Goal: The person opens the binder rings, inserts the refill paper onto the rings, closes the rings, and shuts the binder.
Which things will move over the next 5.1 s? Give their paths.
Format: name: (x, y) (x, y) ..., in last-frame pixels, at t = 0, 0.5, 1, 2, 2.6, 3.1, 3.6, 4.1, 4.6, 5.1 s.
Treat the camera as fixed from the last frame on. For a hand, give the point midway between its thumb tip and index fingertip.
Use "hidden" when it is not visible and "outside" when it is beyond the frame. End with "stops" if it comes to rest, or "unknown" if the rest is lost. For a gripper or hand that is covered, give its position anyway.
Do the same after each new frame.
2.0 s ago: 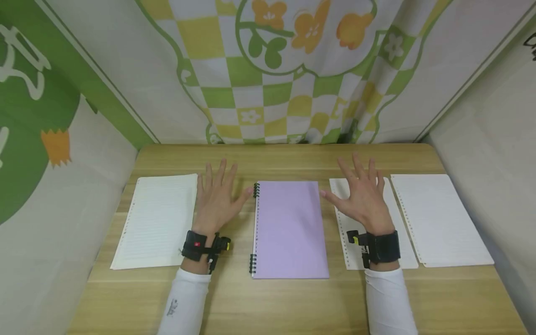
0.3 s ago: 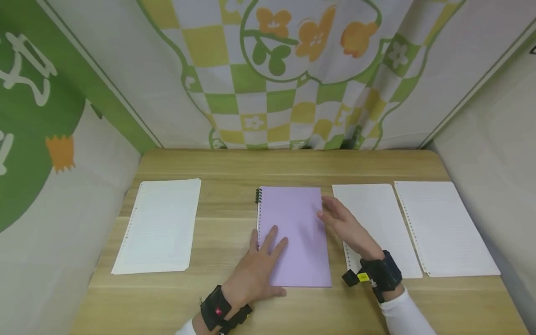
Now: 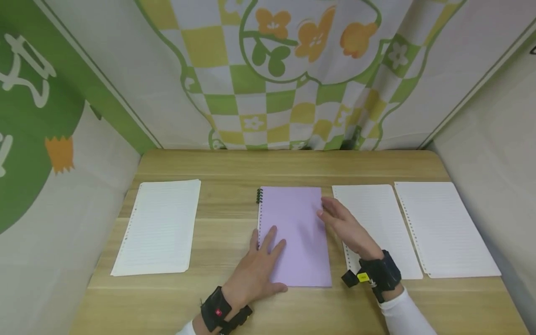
purple ring binder: (291, 235) (295, 233) (294, 231) (267, 233) stops
left hand: (278, 262) (279, 259) (284, 259) (213, 252) (190, 258) (192, 265) (195, 257) (234, 205) (257, 186) (259, 186)
right hand: (312, 204) (317, 200) (310, 205) (294, 239) (296, 238) (299, 238) (299, 238) (287, 211) (265, 188) (263, 187)

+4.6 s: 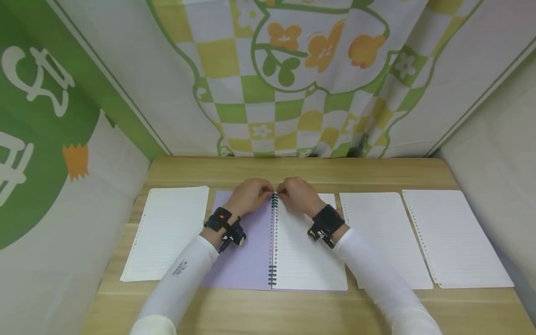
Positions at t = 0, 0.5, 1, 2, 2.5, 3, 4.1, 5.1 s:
left hand: (265, 193) (267, 192) (266, 193) (266, 206) (265, 205) (261, 207) (266, 260) (263, 264)
right hand: (272, 194) (270, 194) (271, 194) (270, 205) (273, 205) (275, 206) (269, 259) (270, 264)

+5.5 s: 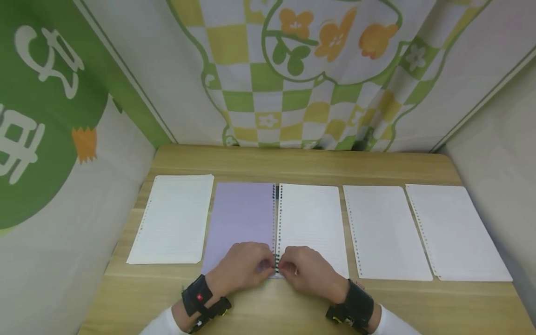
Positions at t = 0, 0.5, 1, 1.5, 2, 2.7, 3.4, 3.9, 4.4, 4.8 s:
left hand: (266, 266) (267, 269) (266, 267) (266, 268) (270, 268) (262, 268) (263, 269) (315, 258) (358, 270) (357, 270)
right hand: (274, 266) (272, 269) (272, 267) (271, 268) (271, 269) (276, 269) (276, 268) (339, 222) (392, 221) (399, 218)

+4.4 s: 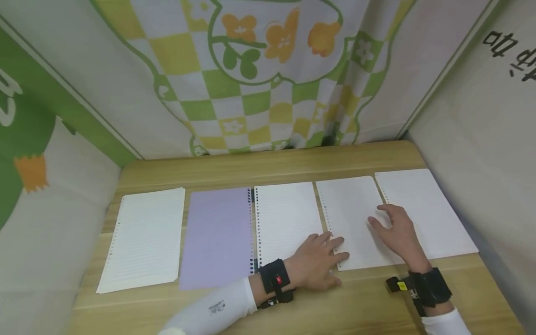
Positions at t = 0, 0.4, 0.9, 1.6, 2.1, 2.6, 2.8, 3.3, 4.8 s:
white punched refill sheet: (358, 222) (359, 222) (360, 222) (362, 221) (367, 214) (325, 221) (309, 221) (291, 225) (290, 227)
right hand: (364, 212) (371, 208) (375, 208) (379, 211) (380, 209) (342, 214) (328, 213) (312, 217) (310, 219)

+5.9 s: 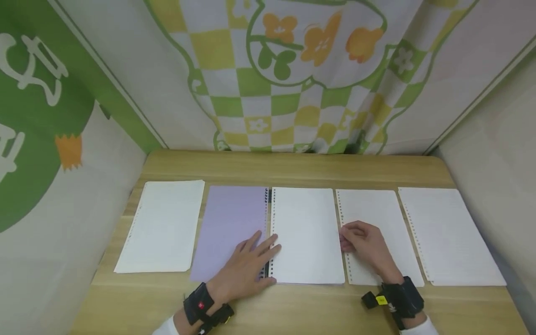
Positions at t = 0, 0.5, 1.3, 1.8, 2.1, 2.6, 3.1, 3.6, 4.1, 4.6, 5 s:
white punched refill sheet: (377, 236) (377, 236) (377, 236) (380, 238) (380, 237) (386, 227) (349, 230) (315, 233) (305, 235) stops
left hand: (271, 260) (309, 252) (344, 275) (347, 275) (346, 274) (337, 243) (301, 215) (274, 211) (265, 211) (272, 208) (270, 219)
right hand: (333, 228) (377, 225) (399, 228) (400, 237) (402, 238) (405, 233) (368, 233) (337, 233) (328, 235) stops

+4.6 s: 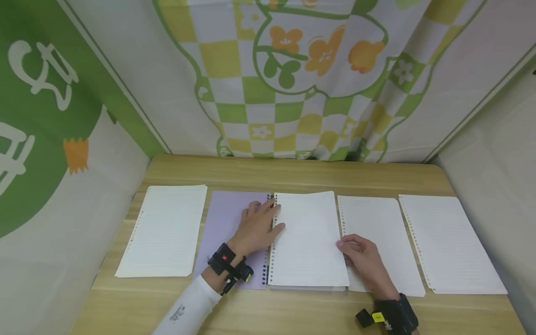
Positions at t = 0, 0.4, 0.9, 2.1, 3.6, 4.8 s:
left hand: (274, 213) (273, 225) (271, 265) (276, 264) (345, 279) (328, 232)
right hand: (330, 240) (329, 240) (329, 241) (344, 239) (404, 232) (396, 239)

